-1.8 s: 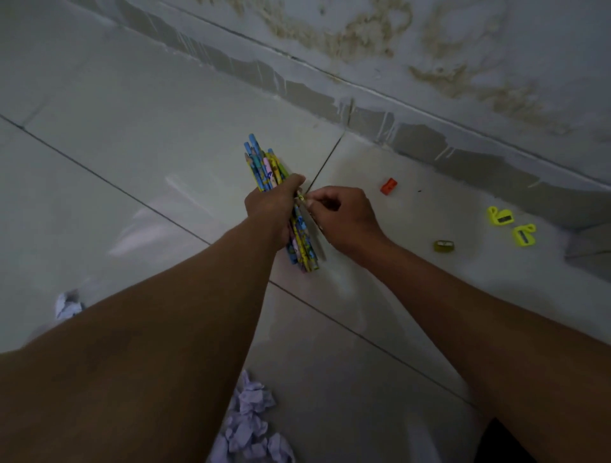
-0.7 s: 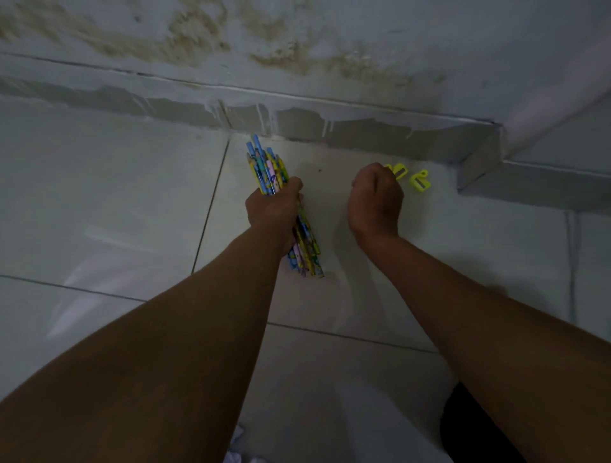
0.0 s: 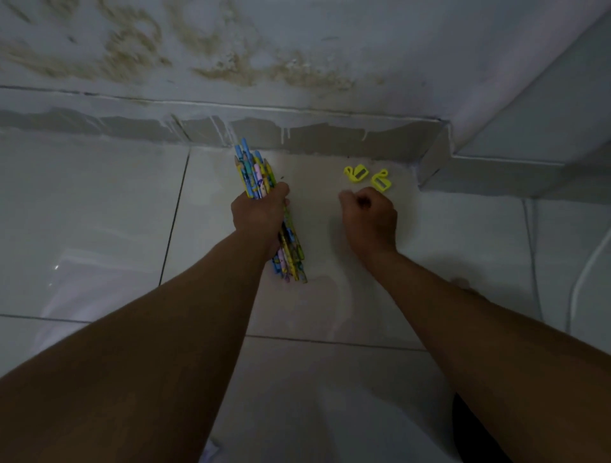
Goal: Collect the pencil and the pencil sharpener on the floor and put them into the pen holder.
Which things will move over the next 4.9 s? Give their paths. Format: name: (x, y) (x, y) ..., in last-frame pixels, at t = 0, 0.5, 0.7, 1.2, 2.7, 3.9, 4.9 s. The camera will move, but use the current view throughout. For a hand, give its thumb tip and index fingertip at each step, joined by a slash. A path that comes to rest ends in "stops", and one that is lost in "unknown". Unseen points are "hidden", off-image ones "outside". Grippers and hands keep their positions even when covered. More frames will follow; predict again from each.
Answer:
bunch of colorful pencils: (271, 212) (302, 202) (303, 199) (300, 198) (221, 18) hidden hidden
yellow swan-shaped sharpener: (357, 174) (357, 174) (357, 174) (357, 174) outside hidden hidden
left hand: (286, 186)/(283, 195) (317, 177)/(315, 185) (318, 175)/(315, 182) (316, 173)/(313, 180) outside unknown
right hand: (345, 193)/(350, 213) (383, 185)/(390, 179) (374, 189)/(390, 169) (381, 169)/(385, 183) outside unknown

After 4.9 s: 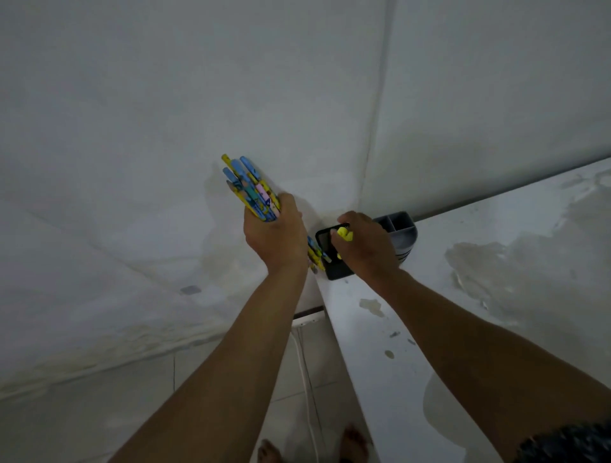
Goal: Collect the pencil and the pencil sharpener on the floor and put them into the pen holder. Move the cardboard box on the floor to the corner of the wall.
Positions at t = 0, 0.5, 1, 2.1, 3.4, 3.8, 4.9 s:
bunch of colorful pencils: (274, 212) (281, 205) (302, 201) (322, 226) (322, 240) (322, 240) hidden
yellow swan-shaped sharpener: (345, 234) (335, 250) (333, 250) hidden hidden hidden hidden
left hand: (282, 197)/(280, 203) (292, 194)/(292, 196) (316, 190)/(313, 190) (339, 222)/(331, 223) (169, 279)/(161, 251) outside outside
right hand: (334, 231)/(341, 223) (324, 240)/(327, 235) (323, 272)/(363, 234) (320, 269)/(347, 237) (228, 272)/(228, 232) outside outside

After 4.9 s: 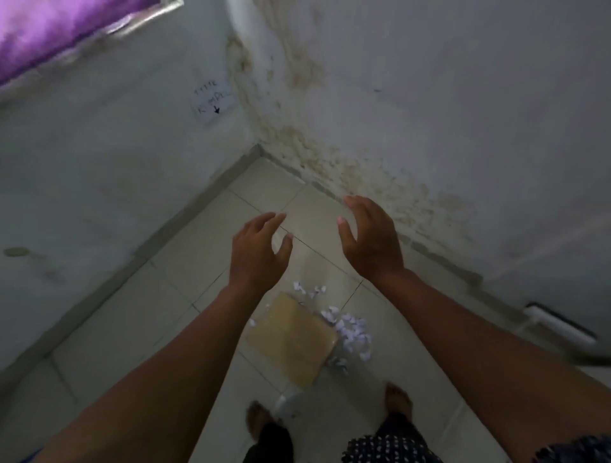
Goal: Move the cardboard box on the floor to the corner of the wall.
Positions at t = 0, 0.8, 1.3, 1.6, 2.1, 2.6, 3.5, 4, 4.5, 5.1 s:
brown cardboard box: (292, 339) (292, 339) (292, 339) (292, 339) (300, 332) (295, 330) (214, 228) (197, 136) (202, 70) (202, 45)
left hand: (290, 236)/(282, 215) (238, 302)/(243, 277) (247, 328)/(249, 302) (273, 328)/(271, 307) (280, 325)/(271, 305) (273, 321)/(265, 298) (148, 194)/(136, 157) (133, 103)/(105, 74) (158, 47)/(127, 30) (170, 28)/(141, 22)
right hand: (343, 221)/(348, 202) (290, 321)/(312, 307) (286, 356)/(306, 351) (306, 345)/(324, 345) (308, 347)/(328, 349) (302, 346)/(325, 349) (206, 237)/(261, 236) (203, 115)/(254, 100) (214, 38)/(249, 20) (216, 15)/outside

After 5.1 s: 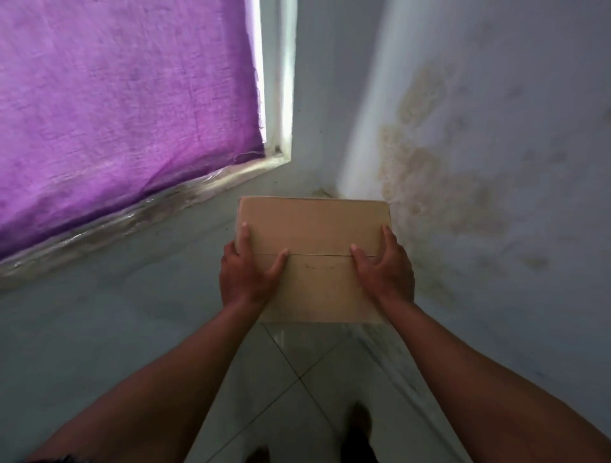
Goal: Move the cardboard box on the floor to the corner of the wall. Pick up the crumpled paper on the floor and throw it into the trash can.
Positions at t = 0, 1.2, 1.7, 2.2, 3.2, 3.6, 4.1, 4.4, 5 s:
brown cardboard box: (315, 258) (299, 295) (290, 296) (291, 299) stops
left hand: (286, 251)/(243, 224) (291, 300)/(263, 298) (284, 304)/(262, 302) (286, 304)/(263, 303) (303, 286)/(289, 274) (320, 235)/(307, 217) (344, 151)/(334, 118) (369, 144)/(368, 103) (539, 350)/(556, 283)
right hand: (356, 244)/(388, 224) (316, 274)/(322, 258) (303, 280)/(308, 266) (303, 290)/(305, 280) (315, 283)/(314, 272) (333, 231)/(330, 217) (363, 161)/(366, 139) (399, 158)/(412, 135) outside

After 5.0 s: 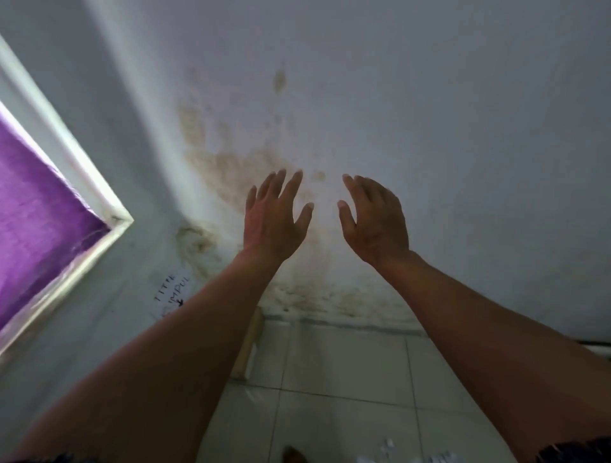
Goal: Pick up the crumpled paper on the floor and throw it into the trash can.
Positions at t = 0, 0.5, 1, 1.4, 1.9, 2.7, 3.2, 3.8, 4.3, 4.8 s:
left hand: (310, 204)/(297, 171) (462, 379)/(445, 326) outside outside outside outside outside outside outside outside
right hand: (344, 202)/(350, 178) (509, 408)/(515, 364) outside outside outside outside outside outside outside outside

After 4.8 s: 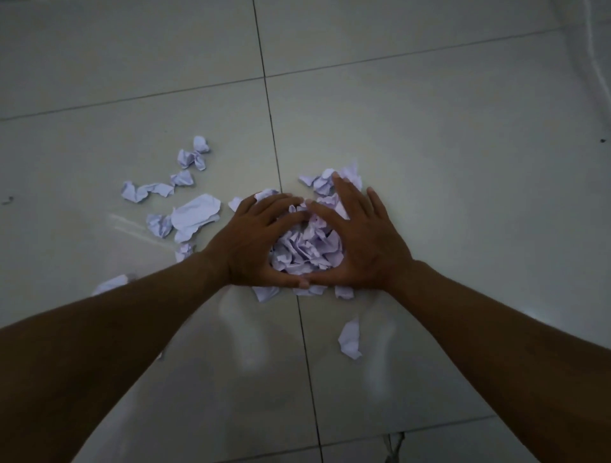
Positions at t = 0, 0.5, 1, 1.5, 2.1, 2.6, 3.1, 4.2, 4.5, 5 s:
handful of crumpled white paper: (286, 248) (283, 237) (279, 226) (266, 211) (219, 163) hidden hidden hidden hidden outside
handful of crumpled white paper: (327, 243) (318, 235) (303, 226) (298, 215) (270, 171) hidden hidden hidden hidden hidden
left hand: (304, 281)/(307, 209) (283, 241)/(275, 222) (273, 225)/(261, 222) (256, 221)/(247, 224) (184, 169)/(167, 182) unknown
right hand: (307, 274)/(314, 198) (302, 246)/(301, 212) (281, 241)/(298, 216) (306, 232)/(301, 204) (276, 197)/(277, 163) unknown

